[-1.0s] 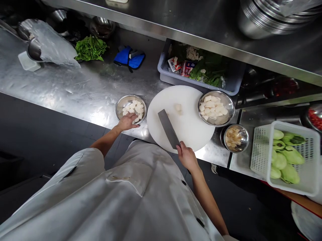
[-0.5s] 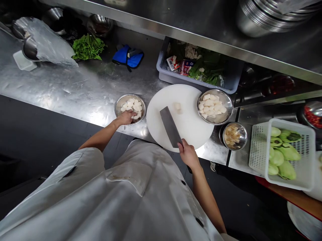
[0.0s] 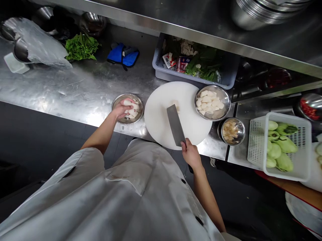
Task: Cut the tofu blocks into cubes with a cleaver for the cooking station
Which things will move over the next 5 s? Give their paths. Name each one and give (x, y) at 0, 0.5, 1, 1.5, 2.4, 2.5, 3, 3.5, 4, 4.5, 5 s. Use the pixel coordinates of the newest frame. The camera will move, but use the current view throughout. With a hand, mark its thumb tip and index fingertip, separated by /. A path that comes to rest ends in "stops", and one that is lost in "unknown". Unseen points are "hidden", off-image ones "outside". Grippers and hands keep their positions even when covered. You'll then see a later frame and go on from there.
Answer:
steel cleaver with black handle: (177, 127) (179, 129) (177, 122) (175, 122) (178, 133) (180, 132) (162, 134) (174, 123) (166, 125) (176, 121) (182, 131)
bunch of white tofu pieces: (130, 106) (164, 109) (170, 110) (171, 108) (177, 106) stops
left hand: (135, 108)/(134, 104) (162, 108)/(164, 106) (165, 114)/(167, 109) (166, 114)/(168, 110) (156, 117)/(160, 113) (157, 116)/(162, 110) (149, 95)/(152, 95) (141, 121)/(139, 110) (142, 119)/(140, 115) (151, 109)/(152, 107) (159, 116)/(161, 110)
right hand: (182, 143)/(182, 141) (184, 146)/(185, 145) (182, 143)/(182, 143) (179, 140)/(179, 140) (185, 153)/(184, 153) (184, 152)/(183, 153) (175, 150)/(174, 150) (180, 139)/(180, 138) (174, 141)/(174, 141) (181, 137)/(181, 136) (186, 151)/(186, 151)

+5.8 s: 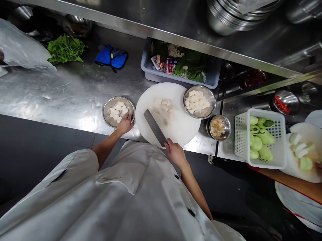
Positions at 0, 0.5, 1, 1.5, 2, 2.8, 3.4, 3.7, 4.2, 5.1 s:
steel cleaver with black handle: (155, 129) (168, 125) (163, 126) (170, 124) (158, 127) (164, 125) (163, 126) (163, 126) (166, 125) (161, 126)
left hand: (134, 123)/(133, 116) (146, 117)/(151, 114) (152, 118)/(155, 116) (138, 112)/(138, 108) (128, 114)/(128, 109) (130, 118)/(128, 110) (122, 116)/(123, 111) (122, 117)/(122, 112) (153, 118)/(153, 115) (153, 118)/(155, 117)
right hand: (166, 144)/(166, 143) (174, 142)/(174, 141) (171, 145)/(171, 145) (172, 143)/(171, 145) (167, 142)/(168, 142) (169, 142)/(170, 142) (169, 142)/(169, 142) (169, 142)/(170, 142) (171, 140)/(172, 139) (167, 143)/(168, 143)

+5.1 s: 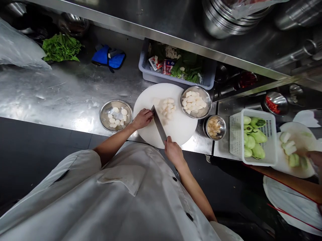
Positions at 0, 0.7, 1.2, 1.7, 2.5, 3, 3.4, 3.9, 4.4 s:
steel cleaver with black handle: (159, 126) (155, 128) (153, 125) (152, 130) (166, 129) (160, 126) (157, 124) (160, 126) (171, 129)
left hand: (151, 117)/(153, 117) (143, 119)/(146, 119) (145, 120)/(147, 120) unknown
right hand: (166, 142)/(166, 142) (165, 146)/(165, 145) (162, 140)/(163, 140) (164, 145)/(164, 143) (172, 145)/(173, 144) (168, 144)/(168, 143) (165, 142)/(165, 141) (168, 143)/(169, 145) (178, 145)/(180, 142)

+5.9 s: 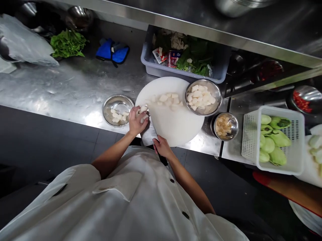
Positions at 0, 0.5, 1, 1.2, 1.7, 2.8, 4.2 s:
steel cleaver with black handle: (149, 132) (157, 126) (180, 126) (174, 124) (157, 114) (176, 131) (168, 92)
shallow steel bowl of tofu blocks: (119, 110) (119, 110) (119, 110) (119, 110) (119, 110) (119, 100) (118, 86)
shallow steel bowl full of tofu cubes: (203, 98) (203, 98) (203, 98) (203, 98) (203, 98) (203, 98) (86, 143)
bunch of white tofu pieces: (168, 100) (168, 100) (175, 99) (176, 111) (154, 103) (117, 99) (118, 87)
left hand: (147, 118)/(145, 113) (137, 101)/(137, 93) (178, 104)/(183, 102) (171, 117)/(177, 113) (156, 114)/(159, 103) (108, 108)/(106, 107) (90, 157)/(86, 158)
right hand: (152, 139)/(155, 143) (162, 141)/(164, 146) (174, 136)/(173, 142) (169, 135)/(168, 140) (155, 125)/(156, 129) (178, 143)/(178, 148) (172, 104)/(177, 104)

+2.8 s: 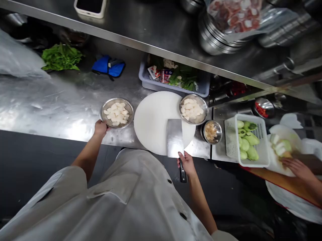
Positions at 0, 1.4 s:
steel cleaver with black handle: (175, 140) (165, 105)
shallow steel bowl of tofu blocks: (117, 113) (118, 101)
shallow steel bowl full of tofu cubes: (194, 109) (87, 161)
bunch of white tofu pieces: (117, 112) (118, 101)
left hand: (106, 121)/(105, 121) (90, 176)/(86, 178)
right hand: (178, 151)/(178, 156) (168, 116)/(172, 115)

